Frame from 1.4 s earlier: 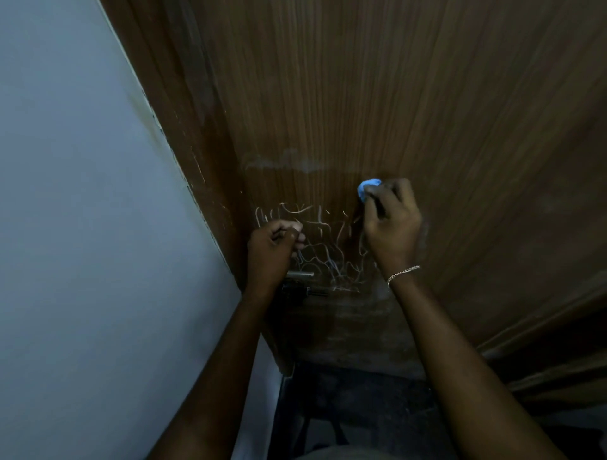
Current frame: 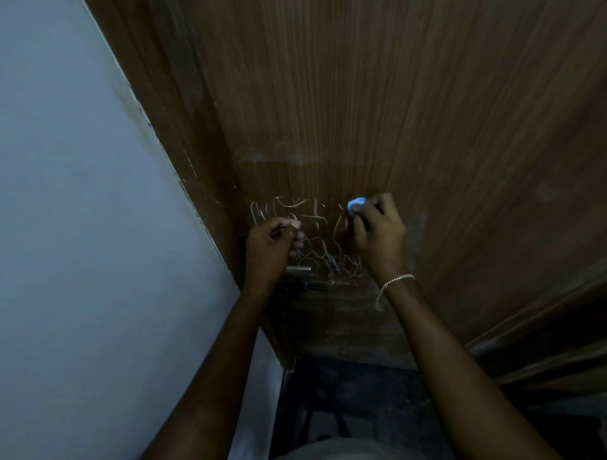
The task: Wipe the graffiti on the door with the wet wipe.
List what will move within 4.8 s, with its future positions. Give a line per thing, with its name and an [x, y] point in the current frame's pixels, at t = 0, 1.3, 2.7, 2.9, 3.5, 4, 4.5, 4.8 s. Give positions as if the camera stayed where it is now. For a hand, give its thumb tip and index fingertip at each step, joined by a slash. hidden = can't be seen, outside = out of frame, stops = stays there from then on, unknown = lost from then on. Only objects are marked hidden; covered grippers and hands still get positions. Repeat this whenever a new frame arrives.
blue wet wipe: [356, 205] [321, 199] [283, 207] [282, 193] [272, 202] [248, 193] [255, 220] [252, 212]
left hand: [294, 224]/[299, 225] [274, 226]/[281, 226] [261, 227]/[268, 225] [258, 231]/[266, 229] [244, 232]/[251, 230] [230, 226]/[242, 233] stops
right hand: [360, 213]/[357, 208] [322, 209]/[319, 202] [289, 221]/[286, 212] [280, 210]/[279, 198] [273, 218]/[272, 210] [252, 210]/[250, 198] [258, 240]/[257, 228] [257, 231]/[254, 215]

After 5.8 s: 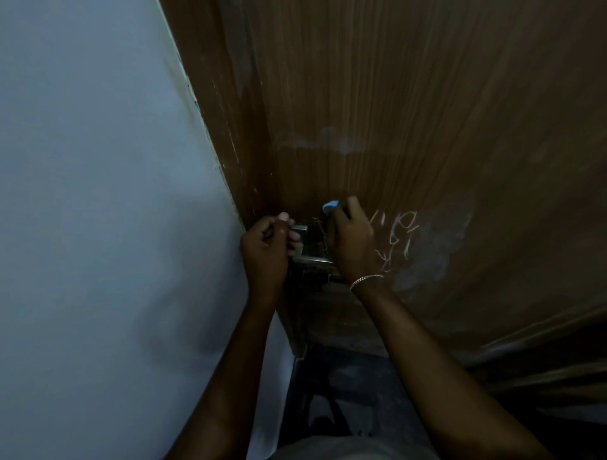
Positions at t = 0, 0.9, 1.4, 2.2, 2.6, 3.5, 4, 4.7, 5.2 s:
blue wet wipe: [330, 207] [389, 208] [383, 218] [417, 234] [415, 234] [360, 228] [366, 237] [336, 236] [316, 211]
left hand: [282, 217]/[294, 224] [306, 220]/[315, 225] [327, 216]/[333, 222] [332, 217]/[338, 222] [316, 219]/[323, 222] [301, 222]/[310, 227] [287, 225]/[296, 230] [272, 222]/[283, 227] [273, 217]/[282, 223]
right hand: [332, 220]/[329, 207] [391, 217]/[386, 210] [386, 228]/[381, 220] [416, 245]/[414, 234] [412, 248]/[410, 235] [362, 241]/[360, 231] [364, 250]/[363, 242] [335, 247]/[334, 241] [314, 230]/[314, 215]

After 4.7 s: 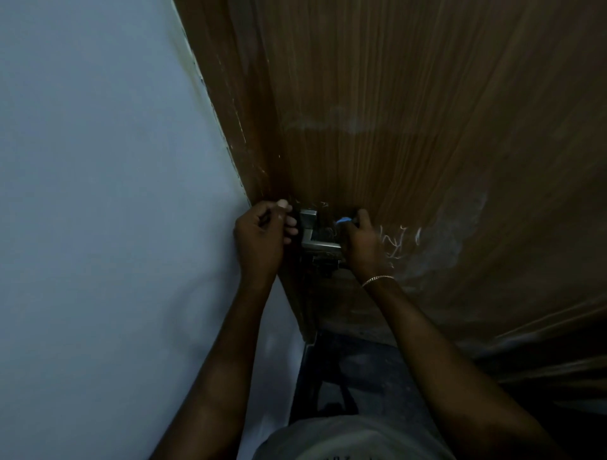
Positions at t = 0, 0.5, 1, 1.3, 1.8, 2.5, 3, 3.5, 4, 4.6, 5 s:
blue wet wipe: [343, 221] [323, 195] [297, 197] [297, 197] [303, 211] [305, 212] [329, 228] [347, 221] [382, 233] [383, 236] [396, 233]
left hand: [278, 204]/[289, 209] [279, 200]/[289, 205] [276, 199]/[288, 203] [274, 204]/[285, 209] [278, 201]/[289, 206] [278, 203]/[289, 208] [289, 202]/[300, 207] [287, 203]/[298, 208] [299, 205]/[310, 210] [314, 207]/[322, 214] [309, 204]/[319, 211]
right hand: [343, 232]/[342, 226] [321, 214]/[321, 199] [298, 215]/[299, 205] [299, 214]/[298, 201] [304, 220]/[307, 209] [316, 229]/[315, 213] [336, 234]/[334, 229] [354, 234]/[352, 226] [387, 239]/[386, 235] [387, 241]/[388, 239] [400, 238]/[402, 237]

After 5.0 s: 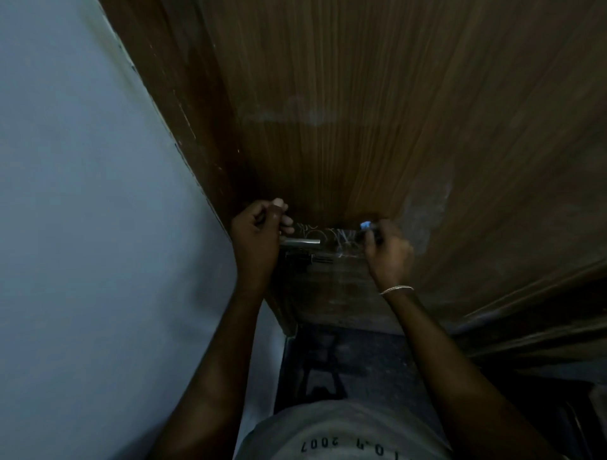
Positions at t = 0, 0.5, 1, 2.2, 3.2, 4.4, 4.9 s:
blue wet wipe: [366, 226] [372, 222] [370, 237] [322, 231] [306, 234] [299, 237] [294, 229]
left hand: [274, 202]/[285, 209] [282, 206]/[291, 211] [278, 212]/[287, 214] [265, 212]/[274, 218] [261, 216]/[269, 221] [263, 218]/[272, 224] [272, 215]/[282, 219]
right hand: [370, 231]/[372, 230] [375, 230]/[376, 229] [377, 238]/[378, 241] [326, 230]/[328, 238] [310, 242]/[311, 238] [305, 247]/[297, 243] [301, 238]/[291, 238]

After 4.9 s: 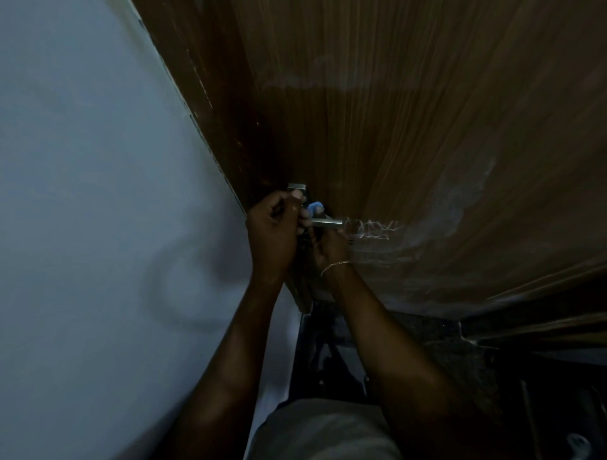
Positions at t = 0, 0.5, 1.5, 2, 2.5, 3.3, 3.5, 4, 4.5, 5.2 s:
blue wet wipe: [315, 209] [316, 214] [311, 220] hidden hidden hidden [316, 219] [331, 218] [355, 225] [380, 226]
left hand: [296, 194]/[306, 198] [283, 197]/[293, 203] [291, 206]/[300, 211] unknown
right hand: [323, 218]/[312, 218] [318, 230]/[315, 227] [317, 232]/[316, 230] unknown

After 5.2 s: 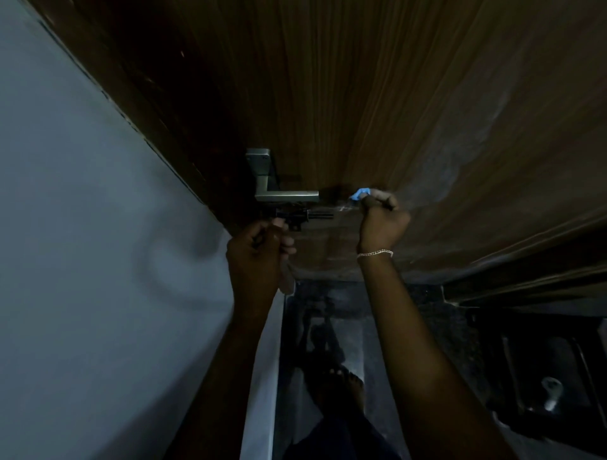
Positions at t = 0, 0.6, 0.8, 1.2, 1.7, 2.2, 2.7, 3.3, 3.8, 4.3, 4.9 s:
blue wet wipe: [361, 194] [346, 203] [371, 190] [370, 198] [350, 217] [337, 206] [305, 206] [281, 204] hidden hidden hidden
left hand: [274, 229]/[283, 226] [272, 237]/[283, 233] [272, 231]/[283, 231] [279, 225]/[288, 228] [271, 218]/[281, 221] [269, 221]/[280, 225] [263, 220]/[274, 225] [258, 220]/[269, 224] [256, 219]/[267, 225] [255, 222]/[267, 228] [259, 224]/[270, 228]
right hand: [362, 200]/[365, 193] [355, 209]/[352, 204] [381, 194]/[380, 187] [379, 201]/[379, 196] [356, 220]/[356, 219] [343, 211]/[340, 208] [311, 211]/[310, 209] [290, 206]/[291, 201] unknown

